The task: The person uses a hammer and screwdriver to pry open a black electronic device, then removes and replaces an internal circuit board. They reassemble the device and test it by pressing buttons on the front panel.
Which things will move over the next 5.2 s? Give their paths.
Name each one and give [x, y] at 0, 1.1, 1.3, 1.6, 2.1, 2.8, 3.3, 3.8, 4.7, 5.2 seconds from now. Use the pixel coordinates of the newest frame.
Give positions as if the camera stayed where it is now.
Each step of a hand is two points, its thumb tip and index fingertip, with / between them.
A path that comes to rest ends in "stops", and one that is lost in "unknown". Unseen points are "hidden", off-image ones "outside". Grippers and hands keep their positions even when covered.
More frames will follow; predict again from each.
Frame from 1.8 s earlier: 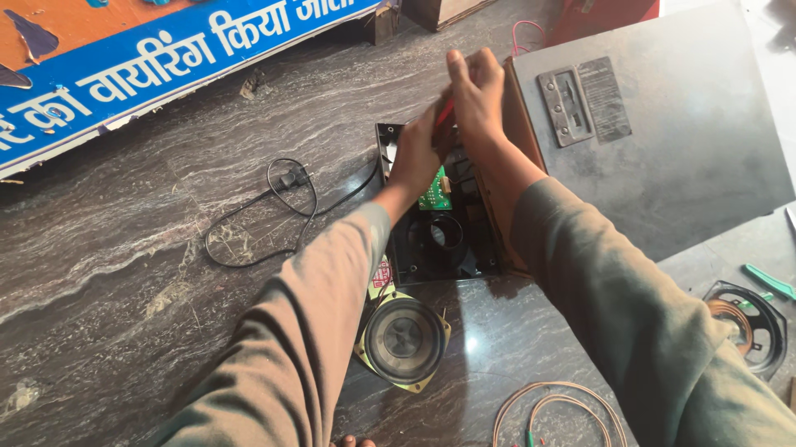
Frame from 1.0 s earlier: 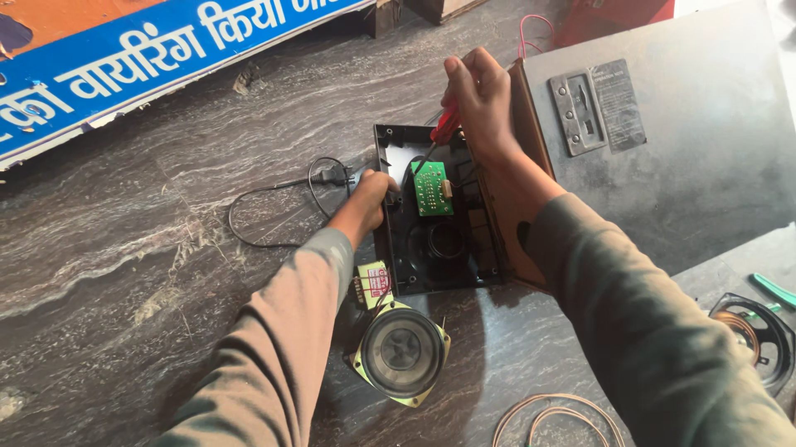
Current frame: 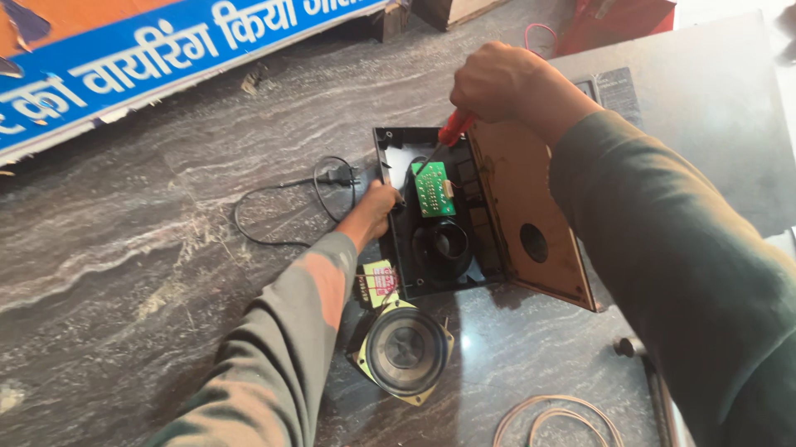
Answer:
left hand: [405, 191]/[402, 176] [403, 193]/[397, 181] [405, 193]/[400, 176] [403, 192]/[399, 174] [402, 190]/[400, 172] [402, 189]/[399, 173] [405, 183]/[400, 168] [408, 177]/[402, 169] [427, 208]/[411, 154] [428, 194]/[431, 187]
right hand: [479, 111]/[482, 106] [453, 117]/[458, 97] [454, 104]/[478, 80] [459, 109]/[462, 100] [451, 94]/[466, 97] [466, 119]/[461, 88] [453, 98]/[469, 88] [464, 106]/[473, 103] [457, 98]/[463, 104] [444, 114]/[438, 102]

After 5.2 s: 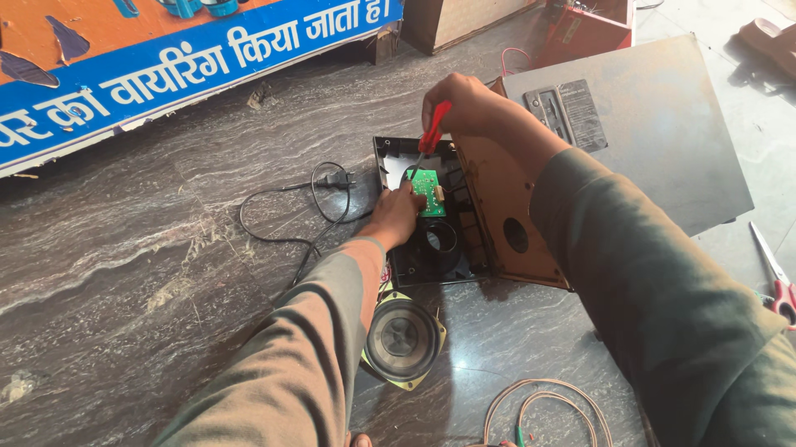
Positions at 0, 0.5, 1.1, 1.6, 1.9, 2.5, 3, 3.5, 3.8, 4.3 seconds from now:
red-handled screwdriver: [430, 137] [444, 142] [440, 139] [435, 146] [449, 149] [451, 172] [453, 172] [443, 174] [443, 169] [448, 166]
left hand: [420, 204]/[423, 197] [407, 206]/[418, 197] [411, 177]/[416, 172] [408, 181]/[406, 167] [407, 174]/[402, 158] [338, 191]/[339, 175] [344, 210]/[347, 204] [363, 181]/[362, 175] [427, 198]/[433, 176] [433, 183]/[451, 158]
right hand: [433, 127]/[427, 117] [443, 123]/[464, 123] [444, 121]/[460, 123] [442, 130]/[451, 134] [455, 134]/[467, 141] [460, 148]/[463, 156] [465, 151]/[472, 161] [452, 159]/[464, 163] [445, 151]/[462, 148] [446, 151]/[462, 140]

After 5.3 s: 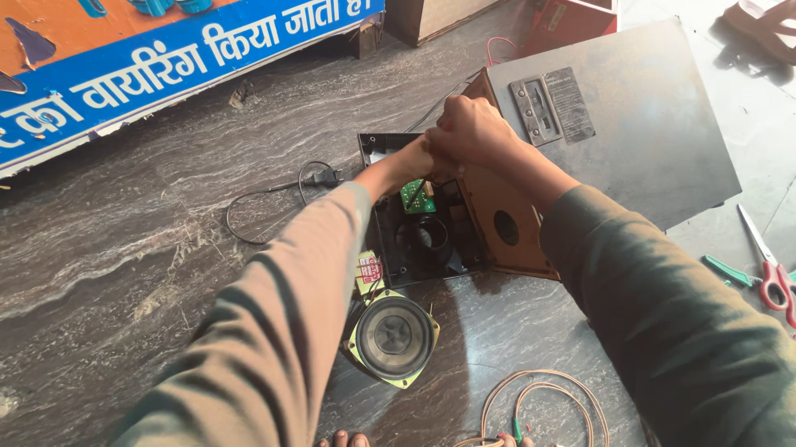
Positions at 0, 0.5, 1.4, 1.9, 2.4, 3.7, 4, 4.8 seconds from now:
red-handled screwdriver: [429, 168] [440, 143] [426, 148] [433, 159] [440, 156] [445, 152] [440, 157] [442, 149]
left hand: [459, 171]/[459, 162] [450, 147]/[440, 148] [445, 175]/[420, 145] [449, 182]/[435, 152] [461, 167]/[446, 157] [466, 166]/[446, 127] [443, 166]/[446, 137] [450, 175]/[434, 143]
right hand: [429, 135]/[450, 127] [433, 145]/[439, 130] [437, 152]/[428, 136] [442, 147]/[442, 139] [447, 140]/[452, 139] [459, 144]/[449, 137] [442, 137]/[453, 144] [452, 131]/[453, 130]

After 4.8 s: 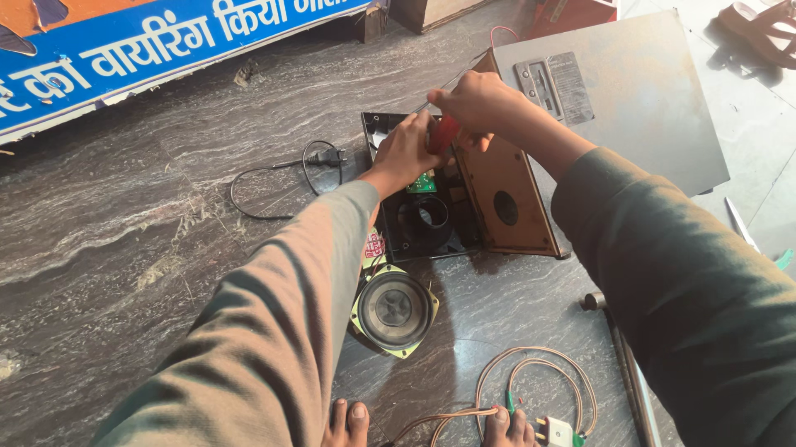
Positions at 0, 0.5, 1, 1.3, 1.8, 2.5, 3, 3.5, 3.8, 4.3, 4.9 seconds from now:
red-handled screwdriver: [443, 135] [439, 136] [439, 132] [440, 143] [448, 142] [469, 136] [463, 151] [459, 153] [459, 152] [455, 153] [455, 147]
left hand: [450, 162]/[435, 129] [431, 156]/[442, 125] [450, 161]/[425, 129] [417, 191]/[416, 171] [406, 181]/[409, 182] [312, 183]/[314, 178] [351, 167]/[344, 150] [411, 196]/[438, 166] [410, 197]/[436, 170] [408, 198]/[431, 177] [467, 159]/[488, 139]
right hand: [454, 118]/[454, 117] [428, 101]/[457, 111] [443, 135]/[442, 113] [444, 141]/[443, 125] [471, 141]/[452, 132] [488, 126]/[479, 119] [481, 137]/[473, 130] [478, 142]/[470, 133] [476, 144]/[467, 135] [468, 129]/[479, 139] [458, 134]/[466, 134]

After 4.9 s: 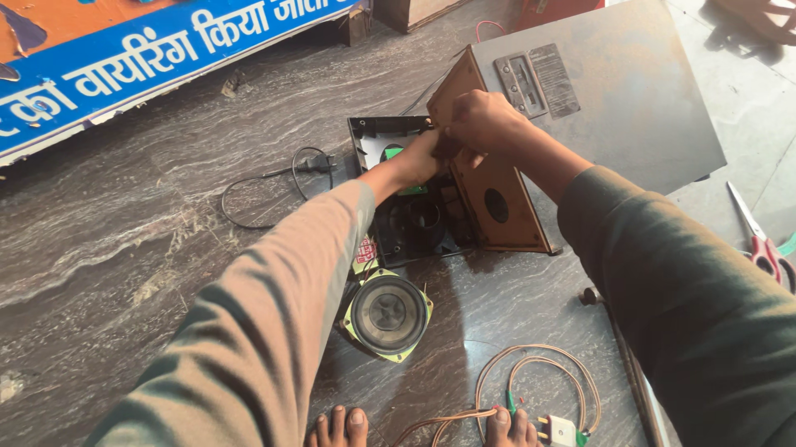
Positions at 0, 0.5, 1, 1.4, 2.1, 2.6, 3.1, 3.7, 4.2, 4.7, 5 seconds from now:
red-handled screwdriver: [448, 145] [447, 143] [448, 146] [439, 139] [444, 136] [436, 138] [437, 148] [436, 160] [433, 160] [445, 162] [442, 156]
left hand: [460, 157]/[480, 135] [448, 148]/[460, 146] [451, 144]/[452, 134] [440, 154]/[449, 128] [457, 150]/[438, 123] [447, 149]/[442, 126] [431, 168]/[460, 135] [442, 162]/[448, 162] [436, 159]/[444, 159] [452, 163]/[459, 154] [445, 173]/[447, 167]
right hand: [450, 133]/[458, 132] [446, 134]/[447, 130] [443, 126]/[463, 123] [446, 136]/[437, 131] [451, 117]/[444, 118] [443, 130]/[446, 120] [449, 138]/[445, 139] [448, 158]/[452, 145] [442, 151]/[442, 142] [442, 165]/[432, 144] [458, 152]/[460, 131]

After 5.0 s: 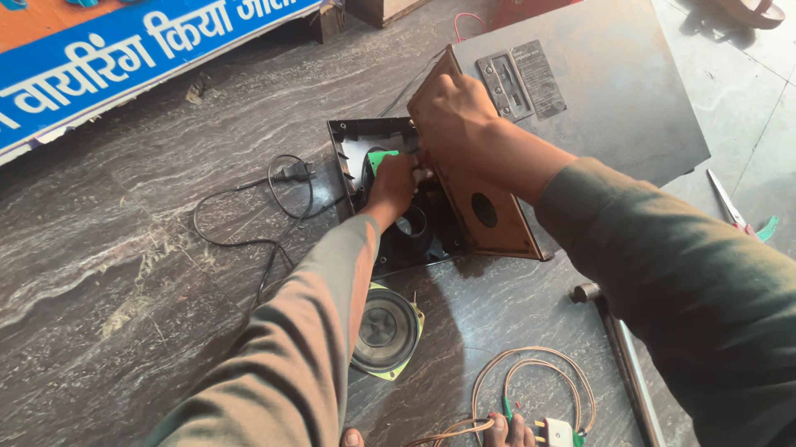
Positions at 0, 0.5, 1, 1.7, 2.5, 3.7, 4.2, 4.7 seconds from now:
red-handled screwdriver: [425, 155] [432, 152] [434, 144] [433, 125] [423, 145] [416, 147] [420, 147] [412, 143]
left hand: [429, 172]/[430, 165] [422, 170]/[433, 160] [441, 170]/[439, 140] [439, 151]/[441, 135] [434, 164]/[428, 145] [431, 160]/[419, 147] [426, 161]/[429, 143] [428, 160]/[416, 154]
right hand: [441, 150]/[442, 128] [443, 143]/[431, 124] [447, 143]/[434, 132] [428, 134]/[430, 122] [439, 151]/[427, 130] [404, 131]/[419, 134] [425, 139]/[429, 136] [412, 138]/[410, 134]

